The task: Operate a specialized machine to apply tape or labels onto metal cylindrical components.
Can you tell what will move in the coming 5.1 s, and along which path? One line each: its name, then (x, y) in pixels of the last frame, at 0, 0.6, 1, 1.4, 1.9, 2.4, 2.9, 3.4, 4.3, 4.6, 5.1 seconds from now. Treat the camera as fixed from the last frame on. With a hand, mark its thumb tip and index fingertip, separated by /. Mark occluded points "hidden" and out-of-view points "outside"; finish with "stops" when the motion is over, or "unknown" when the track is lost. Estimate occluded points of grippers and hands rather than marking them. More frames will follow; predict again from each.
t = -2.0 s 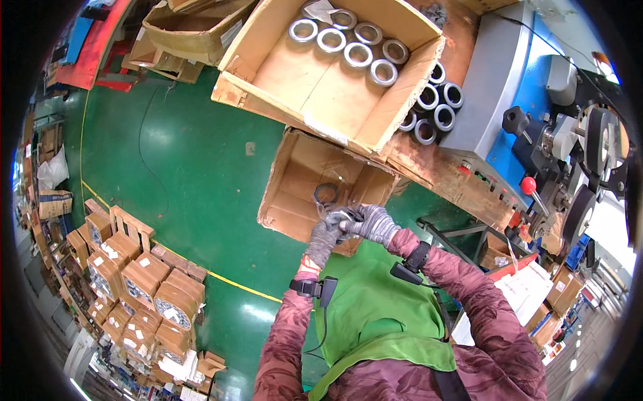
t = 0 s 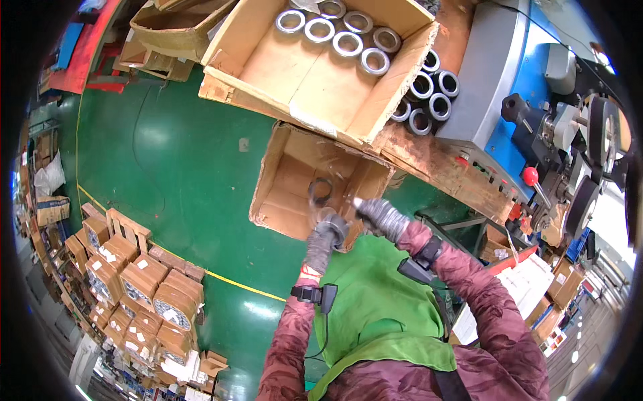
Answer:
metal ring core: (335, 227) (347, 210) (335, 220) (342, 227) (336, 220) (336, 224) (339, 228) (347, 220) (354, 201) (352, 201) (344, 211)
small cutting tool: hidden (363, 207) (362, 217) (362, 227) (366, 225) (360, 208) (357, 226) (355, 214) (368, 200) (369, 202) (366, 211)
clear plastic tape strip: (321, 211) (339, 191) (321, 212) (331, 213) (327, 207) (331, 205) (331, 205) (334, 201) (343, 182) (339, 184) (331, 197)
left hand: (339, 227)/(341, 223) (342, 222)/(355, 220) (327, 220)/(339, 221) (343, 224)/(348, 220) (335, 223)/(335, 214) (335, 225)/(338, 216) (339, 228)/(341, 220) (339, 226)/(342, 221) (354, 235)/(359, 230) (347, 217)/(357, 212) (341, 215)/(356, 211)
right hand: (355, 202)/(362, 220) (352, 215)/(365, 220) (371, 206)/(369, 219) (359, 214)/(363, 233) (363, 212)/(370, 231) (360, 203)/(367, 222) (351, 212)/(358, 232) (343, 228)/(359, 219) (353, 205)/(362, 204) (354, 209)/(365, 201) (359, 214)/(363, 214)

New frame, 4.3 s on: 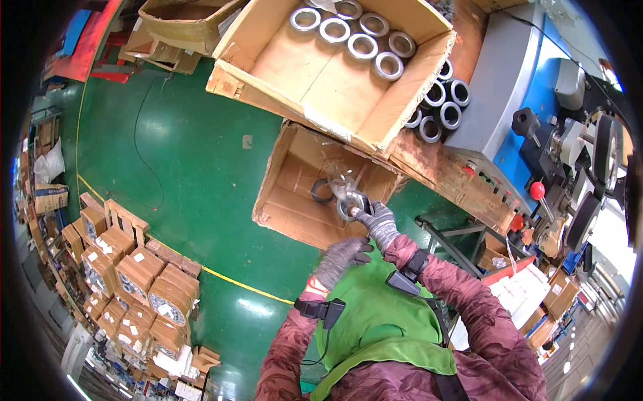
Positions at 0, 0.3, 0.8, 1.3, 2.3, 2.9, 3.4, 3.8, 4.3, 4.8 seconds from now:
metal ring core: (353, 207) (351, 207) (342, 216) (341, 227) (335, 226) (337, 226) (336, 233) (335, 231) (339, 235) (345, 223)
small cutting tool: (368, 206) (368, 208) (365, 217) (362, 228) (365, 226) (362, 210) (351, 226) (363, 222) (361, 220) (359, 218)
clear plastic tape strip: (343, 187) (338, 189) (330, 202) (331, 211) (327, 210) (331, 208) (329, 211) (327, 209) (328, 210) (329, 202)
left hand: (353, 242)/(357, 236) (346, 223)/(355, 218) (340, 220)/(355, 217) (340, 225)/(349, 228) (333, 225)/(336, 218) (335, 227)/(339, 226) (337, 235)/(340, 232) (330, 234)/(331, 227) (333, 240)/(336, 234) (341, 231)/(342, 223)
right hand: (353, 211)/(361, 210) (353, 216)/(364, 207) (359, 221)/(362, 220) (359, 213)/(361, 235) (363, 213)/(369, 233) (362, 202)/(369, 224) (346, 214)/(356, 233) (358, 208)/(367, 231) (345, 199)/(354, 225) (344, 233)/(362, 225)

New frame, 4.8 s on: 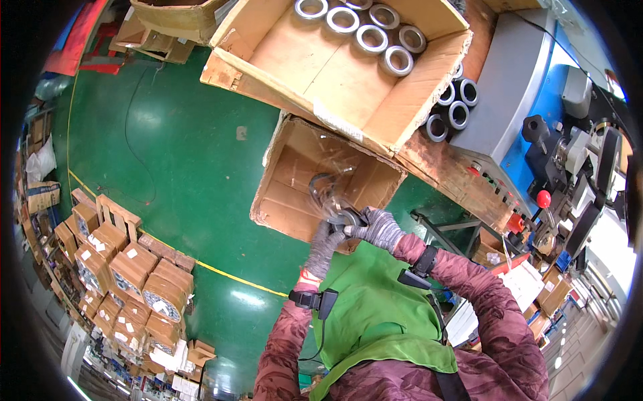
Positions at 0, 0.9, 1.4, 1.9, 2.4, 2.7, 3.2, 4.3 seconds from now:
metal ring core: (347, 222) (390, 216) (382, 217) (368, 219) (419, 233) (411, 238) (436, 240) (485, 209)
small cutting tool: (362, 217) hidden hidden hidden hidden hidden (452, 236) hidden
clear plastic tape strip: (331, 200) (319, 206) (308, 189) (324, 192) (329, 201) (332, 186) (332, 186) hidden
left hand: (343, 230)/(344, 222) (265, 193)/(270, 195) (286, 189)/(275, 186) (348, 207)/(352, 206) (305, 202)/(305, 205) (345, 228)/(335, 200) (266, 209)/(271, 211) (348, 272)/(345, 264)
right hand: (347, 232)/(364, 224) (394, 218)/(397, 213) (387, 222)/(391, 215) (374, 224)/(380, 216) (427, 242)/(433, 233) (420, 249)/(426, 237) (442, 244)/(442, 251) (484, 210)/(478, 211)

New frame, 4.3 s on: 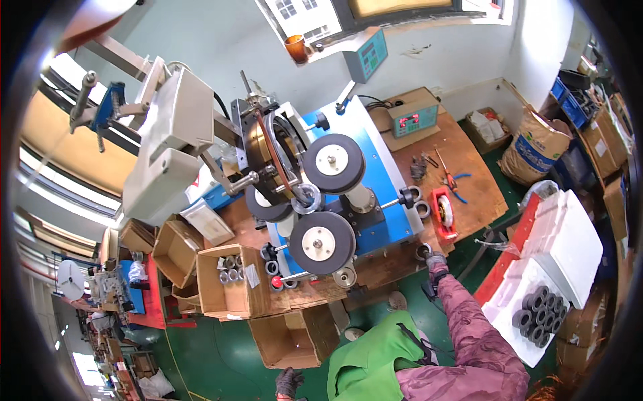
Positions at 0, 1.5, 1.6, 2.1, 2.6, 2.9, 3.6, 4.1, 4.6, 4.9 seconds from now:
left hand: (293, 372)/(296, 369) (313, 350)/(314, 348) (312, 348)/(313, 345) (298, 359)/(299, 359) (333, 330)/(334, 326) (324, 344)/(324, 342) (322, 347)/(324, 347) (327, 349)/(329, 349) (347, 336)/(347, 338) (352, 349)/(353, 352)
right hand: (425, 252)/(430, 255) (403, 273)/(407, 264) (404, 275)/(409, 266) (397, 303)/(398, 301) (419, 292)/(421, 291) (409, 298)/(410, 296) (405, 296)/(406, 292) (423, 230)/(424, 228) (429, 195)/(431, 197) (429, 188)/(430, 191)

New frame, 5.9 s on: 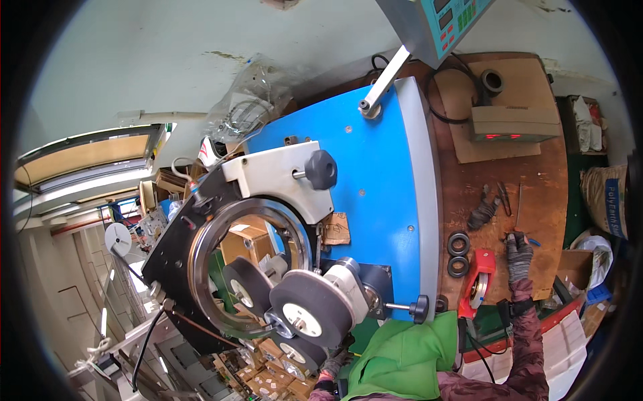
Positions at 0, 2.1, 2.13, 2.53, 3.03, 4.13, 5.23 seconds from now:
left hand: (346, 351)/(348, 350) (326, 328)/(325, 323) (325, 329)/(324, 324) (329, 328)/(331, 327) (335, 329)/(336, 328) (342, 326)/(343, 323) (344, 324)/(344, 321)
right hand: (511, 238)/(511, 237) (393, 342)/(399, 337) (394, 341)/(399, 337) (414, 330)/(419, 327) (407, 333)/(411, 330) (401, 341)/(406, 337) (398, 337)/(404, 332)

